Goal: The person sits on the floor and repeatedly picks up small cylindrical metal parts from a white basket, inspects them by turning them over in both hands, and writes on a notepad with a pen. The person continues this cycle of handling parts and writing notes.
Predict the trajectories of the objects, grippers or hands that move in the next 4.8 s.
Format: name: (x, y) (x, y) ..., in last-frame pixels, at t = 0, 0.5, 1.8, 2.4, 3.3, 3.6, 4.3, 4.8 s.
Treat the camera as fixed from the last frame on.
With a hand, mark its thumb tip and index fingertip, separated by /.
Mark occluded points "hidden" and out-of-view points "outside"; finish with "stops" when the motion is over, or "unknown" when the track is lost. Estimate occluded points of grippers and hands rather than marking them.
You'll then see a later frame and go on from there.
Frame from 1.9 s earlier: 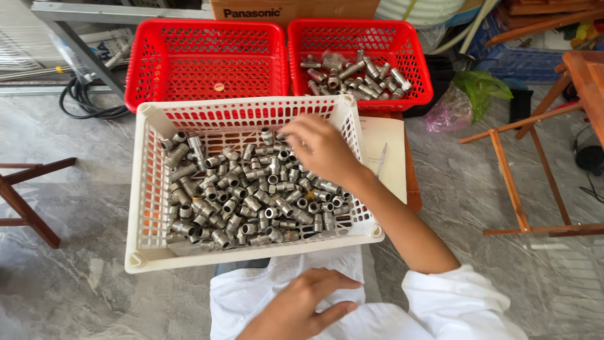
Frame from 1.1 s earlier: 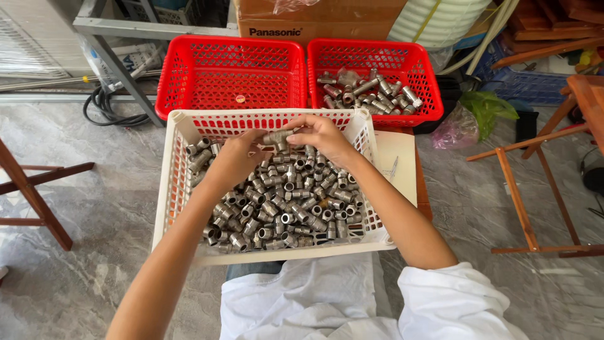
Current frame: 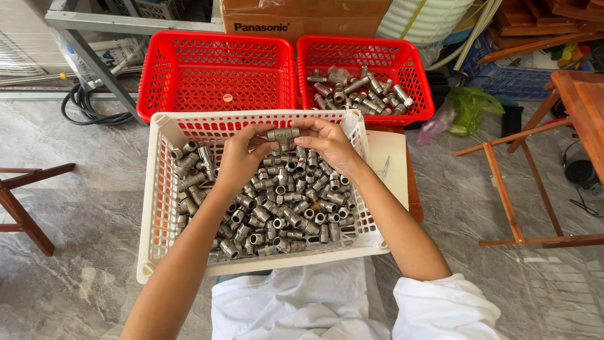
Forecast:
metal T-shaped pipe fitting: (283, 136) (283, 137) (286, 137) (286, 141) (292, 146) (291, 144) (281, 138) (275, 147)
left hand: (275, 146)/(272, 127) (275, 147)/(271, 130) (287, 145)/(280, 135) (288, 152)/(283, 134) (294, 156)/(294, 139) (291, 153)/(292, 135) (278, 150)/(274, 133) (279, 156)/(278, 140)
right hand: (295, 143)/(292, 124) (296, 140)/(293, 124) (296, 130)/(292, 137) (296, 138)/(287, 139) (298, 142)/(283, 131) (300, 138)/(287, 128) (294, 133)/(290, 123) (280, 154)/(279, 138)

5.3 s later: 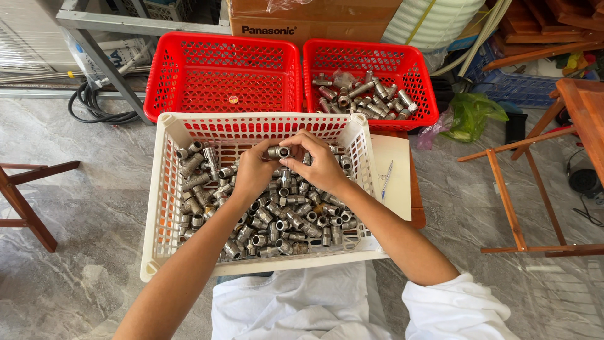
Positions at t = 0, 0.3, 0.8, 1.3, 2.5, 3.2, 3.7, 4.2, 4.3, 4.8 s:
metal T-shaped pipe fitting: (277, 153) (278, 152) (287, 143) (291, 135) (289, 138) (287, 138) (289, 136) (290, 138) (292, 138) (353, 98)
left hand: (283, 160)/(286, 141) (283, 159)/(285, 143) (287, 154)/(283, 140) (289, 147)/(282, 133) (283, 148)/(279, 131) (282, 147)/(278, 130) (282, 142)/(278, 132) (283, 141)/(281, 135) (285, 142)/(283, 136) (298, 175)/(302, 170)
right hand: (281, 159)/(280, 143) (282, 158)/(280, 142) (293, 147)/(293, 132) (302, 138)/(299, 129) (301, 137)/(298, 124) (301, 138)/(298, 125) (303, 133)/(298, 128) (300, 135)/(297, 132) (301, 134)/(299, 132) (366, 95)/(366, 103)

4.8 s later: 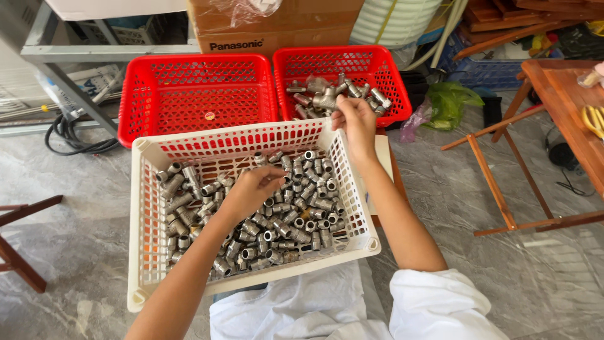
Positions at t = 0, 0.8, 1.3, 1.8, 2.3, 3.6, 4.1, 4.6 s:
metal T-shaped pipe fitting: (327, 100) (315, 85) stops
blue ballpoint pen: (369, 176) (369, 176) (369, 176) (426, 156) (405, 173) stops
left hand: (282, 182)/(285, 176) (286, 203)/(290, 198) (321, 210)/(323, 203) (406, 281)/(410, 256) (377, 239)/(382, 220) stops
right hand: (338, 97)/(339, 104) (352, 77)/(356, 74) (361, 176)/(367, 162) (396, 164)/(393, 156) (375, 169)/(376, 175) (379, 172)/(381, 179) stops

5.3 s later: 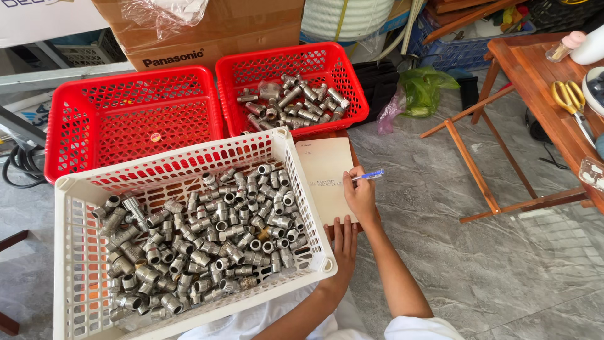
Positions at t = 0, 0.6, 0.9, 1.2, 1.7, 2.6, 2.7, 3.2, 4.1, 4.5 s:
blue ballpoint pen: (364, 177) (364, 177) (365, 176) (363, 178) (363, 182) (333, 193) (318, 182) stops
left hand: (350, 247)/(355, 223) (350, 248)/(355, 223) (351, 248)/(355, 223) (351, 250)/(356, 223) (351, 248)/(356, 224) (356, 257)/(358, 227) (356, 258)/(358, 228) (378, 295)/(377, 264) (232, 334)/(234, 310) (210, 309)/(205, 292)
right hand: (346, 172)/(349, 179) (346, 173)/(350, 180) (347, 173)/(350, 180) (346, 174)/(349, 180) (349, 169)/(350, 165) (339, 176)/(330, 171) (335, 177)/(327, 174) (338, 182)/(324, 172) (203, 196)/(194, 189) (182, 214)/(181, 211)

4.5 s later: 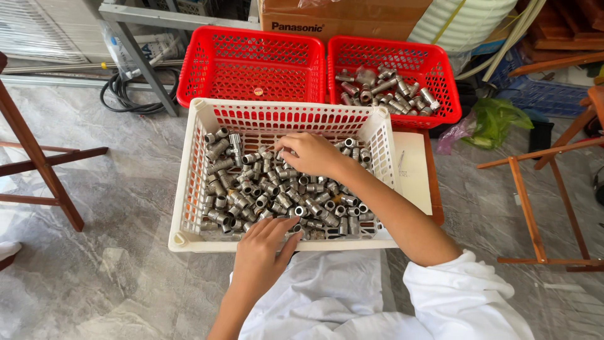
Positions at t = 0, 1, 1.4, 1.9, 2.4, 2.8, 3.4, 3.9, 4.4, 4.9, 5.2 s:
left hand: (299, 234)/(296, 220) (283, 219)/(277, 208) (252, 187)/(240, 175) (281, 173)/(275, 164) (294, 136)/(295, 116) (297, 132)/(298, 115) (307, 138)/(308, 123) (307, 136)/(309, 119) (301, 133)/(305, 119) (299, 130)/(302, 116) (295, 130)/(297, 115)
right hand: (281, 154)/(277, 152) (278, 175)/(275, 167) (282, 169)/(279, 163) (288, 177)/(283, 165) (301, 120)/(296, 119) (307, 108)/(296, 115) (313, 101)/(292, 115) (315, 102)/(297, 110) (320, 103)/(304, 110) stops

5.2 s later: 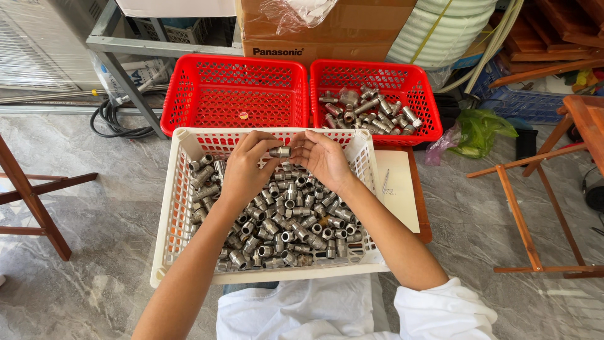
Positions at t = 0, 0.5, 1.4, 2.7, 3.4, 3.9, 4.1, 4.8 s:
left hand: (280, 158)/(281, 145) (278, 159)/(280, 145) (287, 163)/(284, 148) (279, 141)/(282, 144) (266, 137)/(285, 157) (265, 136)/(287, 150) (280, 146)/(288, 147) (282, 157)/(272, 142)
right hand: (307, 132)/(291, 136) (302, 136)/(291, 137) (296, 143)/(288, 140) (281, 156)/(278, 138) (276, 159)/(276, 142) (277, 157)/(275, 141) (281, 150)/(277, 135) (280, 151)/(278, 143)

